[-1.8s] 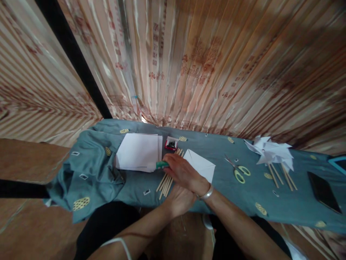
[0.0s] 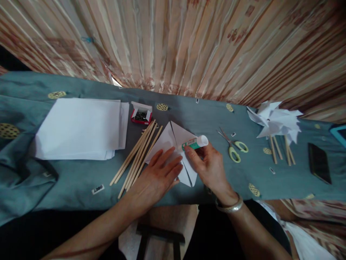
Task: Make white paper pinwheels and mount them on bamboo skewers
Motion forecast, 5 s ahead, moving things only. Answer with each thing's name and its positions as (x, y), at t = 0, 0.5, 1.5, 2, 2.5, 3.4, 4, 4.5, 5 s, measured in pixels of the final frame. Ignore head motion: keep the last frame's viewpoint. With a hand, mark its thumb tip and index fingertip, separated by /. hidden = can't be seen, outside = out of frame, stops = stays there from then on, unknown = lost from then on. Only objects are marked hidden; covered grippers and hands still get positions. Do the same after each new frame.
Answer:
green and white glue tube: (193, 144) (189, 145) (185, 146) (186, 147) (188, 148) (189, 143) (186, 145) (191, 144) (214, 139)
left hand: (177, 179)/(182, 168) (177, 181)/(185, 169) (178, 181)/(185, 171) (179, 181)/(185, 171) (179, 181)/(184, 170) (179, 181)/(185, 170) (179, 181)/(184, 170) (179, 181)/(184, 171) (175, 172)/(179, 157)
right hand: (186, 148)/(189, 147) (180, 150)/(186, 148) (180, 152)/(181, 147) (180, 155)/(182, 149) (183, 155)/(183, 150) (182, 151)/(184, 147) (179, 153)/(182, 149) (184, 152)/(187, 149) (213, 139)/(205, 139)

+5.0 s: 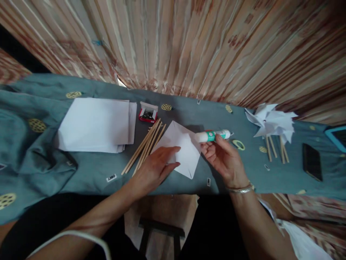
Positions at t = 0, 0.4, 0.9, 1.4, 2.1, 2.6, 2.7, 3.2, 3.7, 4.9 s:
green and white glue tube: (212, 136) (186, 149) (180, 152) (171, 150) (130, 141) stops
left hand: (178, 164)/(182, 151) (171, 158)/(174, 145) (172, 162)/(174, 147) (163, 157)/(166, 146) (131, 148)/(130, 131) (180, 172)/(182, 163) (180, 170)/(182, 164) (179, 165)/(181, 162) (178, 166)/(182, 162) (175, 167)/(180, 161)
right hand: (212, 135)/(205, 136) (190, 151)/(189, 146) (182, 156)/(183, 148) (188, 149)/(180, 148) (197, 162)/(190, 154) (198, 163)/(191, 154) (198, 163)/(191, 154) (188, 161)/(186, 162) (185, 157)/(185, 155) (186, 158)/(180, 155)

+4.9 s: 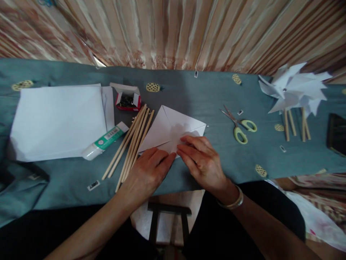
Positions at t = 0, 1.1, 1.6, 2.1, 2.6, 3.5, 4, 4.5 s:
white slit paper square for a pinwheel: (173, 139) (172, 140) (175, 140) (180, 139) (188, 150) (187, 145) stops
left hand: (169, 164)/(175, 156) (170, 162)/(174, 154) (173, 162)/(173, 155) (169, 160)/(172, 154) (165, 152)/(178, 145) (185, 175)/(189, 171) (187, 176)/(195, 167) (186, 176)/(193, 167)
right hand: (181, 152)/(174, 149) (181, 150)/(173, 143) (189, 143)/(176, 138) (205, 128)/(200, 117) (220, 158)/(215, 147) (208, 162)/(203, 158) (195, 154)/(192, 154) (194, 153)/(193, 153)

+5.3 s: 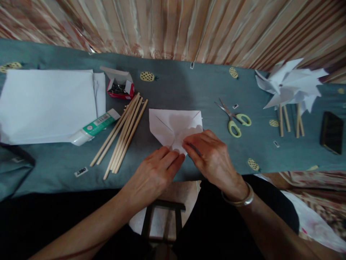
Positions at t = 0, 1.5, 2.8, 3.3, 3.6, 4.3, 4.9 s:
white slit paper square for a pinwheel: (176, 135) (176, 136) (180, 133) (184, 139) stops
left hand: (176, 165)/(183, 157) (178, 165)/(181, 163) (156, 149)/(168, 142) (180, 171)/(184, 161) (179, 170)/(185, 162) (181, 171)/(186, 164) (181, 171)/(189, 162)
right hand: (185, 145)/(183, 147) (181, 147)/(175, 147) (204, 126)/(201, 120) (211, 146)/(204, 141) (210, 150)/(197, 147) (195, 148)/(193, 146) (192, 148)/(189, 145)

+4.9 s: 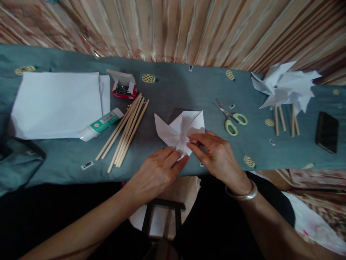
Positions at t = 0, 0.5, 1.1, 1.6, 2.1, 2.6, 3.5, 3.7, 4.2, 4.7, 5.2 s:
white slit paper square for a pinwheel: (181, 135) (181, 136) (180, 136) (180, 136) (180, 135) (180, 133) (186, 136) (185, 138) (183, 143) (186, 144) (186, 144)
left hand: (180, 166)/(187, 158) (181, 164)/(185, 160) (181, 165)/(184, 160) (181, 165)/(183, 162) (180, 165)/(182, 162) (181, 164)/(183, 161) (173, 161)/(182, 154) (161, 146)/(170, 138) (183, 176)/(187, 167) (181, 175)/(190, 168) (184, 177)/(190, 171)
right hand: (190, 145)/(187, 142) (189, 145)/(186, 142) (188, 146)/(185, 144) (188, 147)/(181, 140) (187, 146)/(177, 141) (187, 143)/(178, 142) (204, 119)/(201, 112) (208, 134)/(206, 128) (211, 150)/(203, 144) (211, 159)/(200, 158) (205, 164)/(199, 161)

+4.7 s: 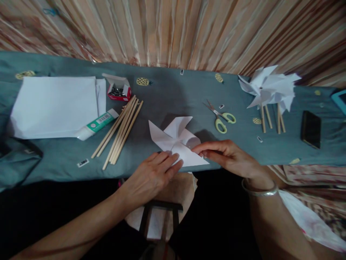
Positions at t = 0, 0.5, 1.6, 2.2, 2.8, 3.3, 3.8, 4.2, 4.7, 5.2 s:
right hand: (200, 155)/(191, 154) (195, 159)/(189, 157) (184, 147)/(186, 153) (184, 148)/(186, 151) (184, 148)/(186, 152) (185, 150)/(187, 155) (185, 154)/(179, 147) (185, 154)/(178, 144) stops

